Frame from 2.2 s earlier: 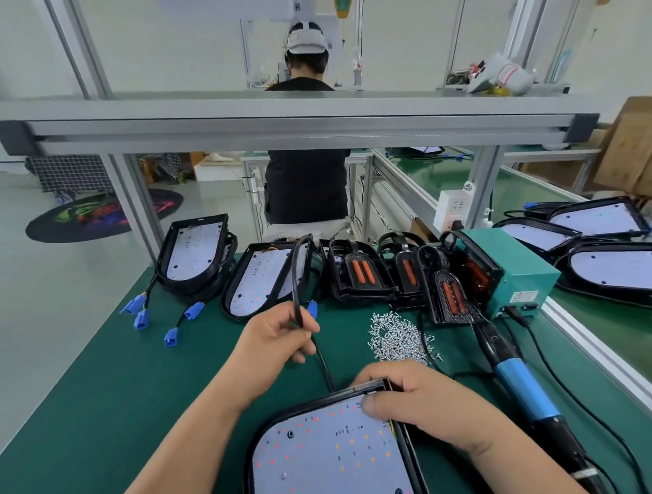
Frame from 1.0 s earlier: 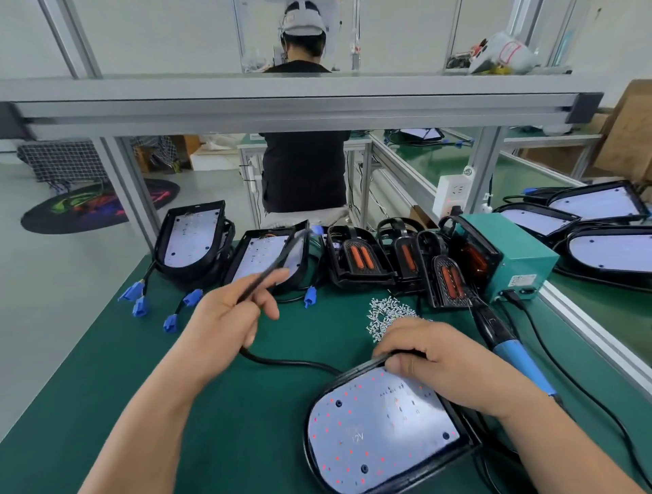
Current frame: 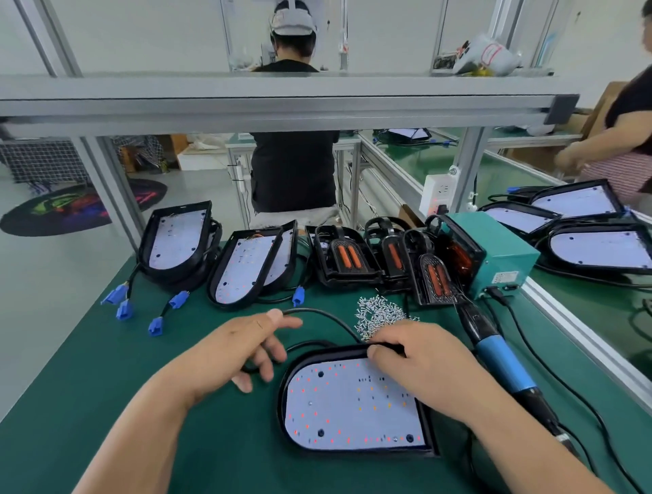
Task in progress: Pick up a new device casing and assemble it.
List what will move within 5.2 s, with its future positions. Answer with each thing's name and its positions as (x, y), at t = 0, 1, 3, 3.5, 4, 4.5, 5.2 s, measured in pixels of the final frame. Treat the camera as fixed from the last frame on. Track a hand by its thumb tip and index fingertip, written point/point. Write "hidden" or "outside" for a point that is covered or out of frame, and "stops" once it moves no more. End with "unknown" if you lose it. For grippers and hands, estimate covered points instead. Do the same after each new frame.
black LED casing with cable and blue plug: (357, 400) (342, 408) (345, 419) (339, 428) (341, 430) (351, 427) (368, 424)
black cover frame with two orange reflectors: (431, 272) (429, 266) hidden (353, 415) (347, 418) (355, 421) (374, 417)
left hand: (280, 307)/(300, 320) (289, 327)/(302, 302) (301, 358)/(309, 376) (319, 362)/(308, 390) (315, 361)/(328, 364) (330, 363)/(316, 393) (349, 361)/(311, 382)
right hand: (373, 347)/(386, 357) (407, 290)/(444, 268) unknown

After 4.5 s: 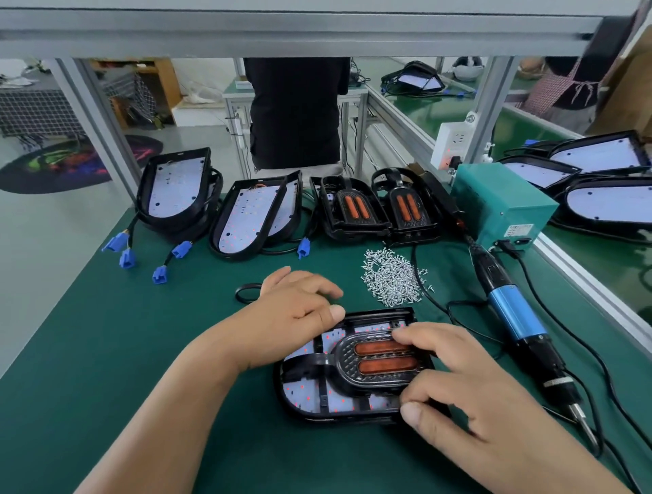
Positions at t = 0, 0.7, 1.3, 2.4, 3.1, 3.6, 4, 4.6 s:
black LED casing with cable and blue plug: (357, 370) (374, 368) (373, 371) (373, 370) (372, 395) (380, 405) stops
black cover frame with two orange reflectors: (362, 364) (380, 361) (379, 363) (377, 365) (376, 390) (386, 403) stops
blue and black electric screwdriver: (517, 313) (517, 313) (517, 313) (517, 313) (517, 313) (517, 313) (522, 310) (529, 307)
handful of small silver screws: hidden hidden hidden hidden hidden hidden (397, 286) (375, 274)
left hand: (337, 309)/(323, 337) (357, 306)/(319, 327) (356, 304)/(314, 321) (356, 305)/(333, 337) (345, 277)/(332, 295) (402, 300)/(380, 274) (405, 294)/(398, 287) (371, 267)/(381, 266)
right hand: (401, 406)/(406, 421) (403, 410)/(376, 309) (405, 426)/(387, 332) (392, 383)/(375, 345) (394, 375)/(382, 348) (413, 299)/(409, 294) (444, 273)/(442, 265) (506, 314)/(540, 336)

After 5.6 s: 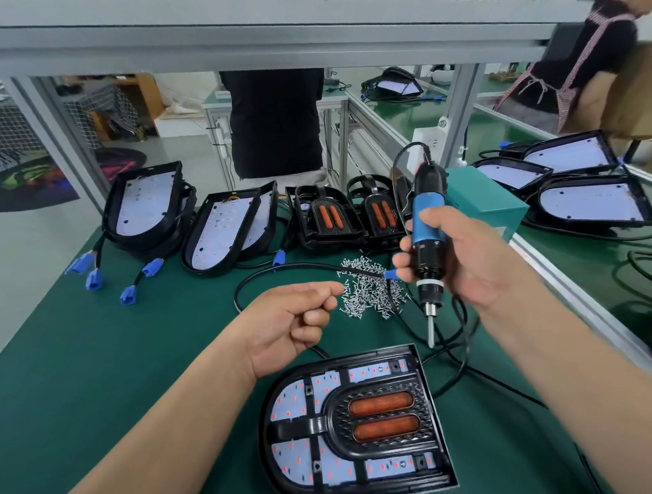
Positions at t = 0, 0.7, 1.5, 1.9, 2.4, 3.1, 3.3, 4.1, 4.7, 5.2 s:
blue and black electric screwdriver: (429, 224) (473, 185) (451, 239) (456, 246) (457, 251) (457, 252) (452, 249) (447, 241) (442, 254) (491, 242)
handful of small silver screws: (334, 295) (335, 299) (341, 308) (339, 306) (344, 306) (343, 306) (342, 304) (337, 297) (338, 297) hidden
left hand: (330, 298)/(345, 295) (332, 303)/(340, 297) (337, 307)/(343, 313) (336, 307)/(341, 312) (342, 308)/(348, 315) (341, 306)/(348, 314) (340, 305)/(345, 313) (335, 300)/(338, 308) (338, 295)/(344, 306) (358, 367)/(355, 367)
right hand: (416, 217)/(405, 230) (446, 152)/(445, 164) (466, 201)/(443, 215) (452, 210)/(453, 217) (459, 216)/(455, 222) (458, 218)/(454, 223) (455, 210)/(452, 222) (450, 205)/(448, 210) (459, 218)/(440, 232) (518, 206)/(494, 219)

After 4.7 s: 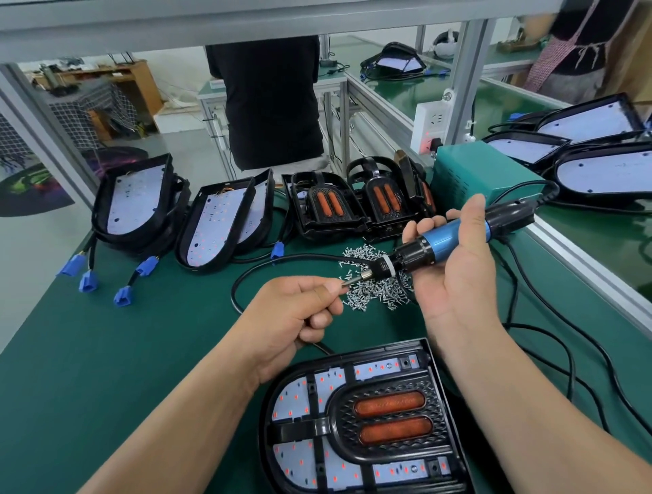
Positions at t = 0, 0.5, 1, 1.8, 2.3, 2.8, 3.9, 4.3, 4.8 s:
black LED casing with cable and blue plug: (363, 422) (363, 423) (363, 412) (363, 412) (365, 410) (358, 410) (368, 409) stops
black cover frame with two orange reflectors: (368, 421) (368, 419) (367, 403) (366, 402) (369, 396) (364, 398) (371, 398) stops
blue and black electric screwdriver: (451, 238) (507, 222) (517, 209) (487, 220) (458, 234) (440, 235) (481, 222) (443, 197) (438, 208)
handful of small silver screws: (339, 289) hidden hidden hidden hidden hidden (306, 302) (315, 283) (324, 290)
left hand: (338, 287)/(346, 299) (361, 366)/(359, 365) (363, 358)/(342, 368) (364, 358)/(348, 366) (368, 351)/(348, 360) (367, 352)/(350, 359) (320, 286)/(323, 289) (316, 287)/(330, 279) (325, 293)/(326, 300)
right hand: (469, 197)/(448, 214) (537, 179)/(509, 196) (529, 163)/(492, 173) (475, 178)/(448, 188) (441, 202)/(409, 202) (408, 212)/(390, 209) (484, 187)/(472, 191) (443, 158)/(435, 166) (442, 169)/(430, 174)

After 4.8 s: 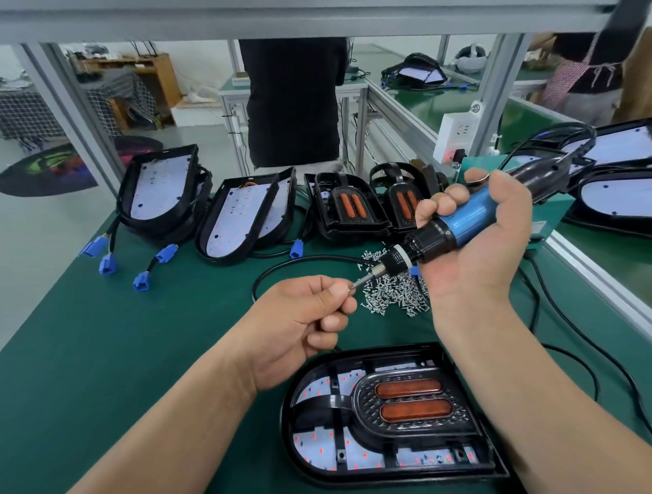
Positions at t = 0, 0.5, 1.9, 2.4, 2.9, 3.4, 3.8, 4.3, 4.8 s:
blue and black electric screwdriver: (472, 216) (465, 215) (409, 242) (401, 252) (389, 263) (386, 268) (436, 237) (480, 223) (473, 227)
handful of small silver screws: (348, 290) (348, 292) hidden hidden hidden hidden hidden (348, 302) (347, 307)
left hand: (349, 294)/(349, 300) (344, 292)/(344, 306) (318, 361)/(296, 367) (317, 363)/(305, 368) (317, 361)/(306, 369) (319, 358)/(308, 369) (311, 341)/(319, 352) (345, 305)/(357, 300) (345, 313)/(357, 305)
right hand: (480, 178)/(467, 181) (472, 170)/(459, 181) (395, 204)/(388, 207) (380, 215)/(374, 212) (351, 241)/(343, 224) (355, 257)/(332, 235) (432, 200)/(420, 193) (488, 184)/(477, 188) (474, 188)/(466, 191)

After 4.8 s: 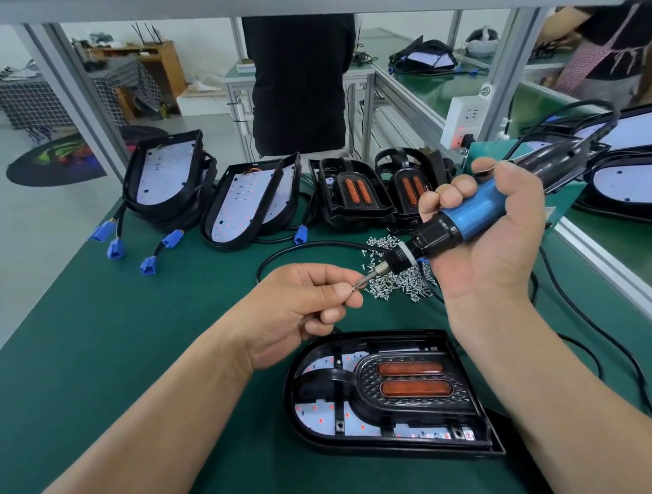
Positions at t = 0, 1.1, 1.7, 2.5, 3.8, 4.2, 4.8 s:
blue and black electric screwdriver: (479, 209) (467, 212) (462, 213) (419, 239) hidden hidden (484, 210)
handful of small silver screws: (350, 290) (342, 292) (349, 291) hidden (324, 297) (326, 295) (352, 295)
left hand: (348, 296)/(360, 288) (338, 287)/(352, 292) (353, 306)/(350, 307) (333, 342)/(334, 346) (356, 310)/(364, 309) (355, 308)/(358, 311) (350, 303)/(359, 305)
right hand: (481, 169)/(472, 173) (489, 161)/(465, 182) (479, 162)/(461, 179) (406, 187)/(380, 201) unknown

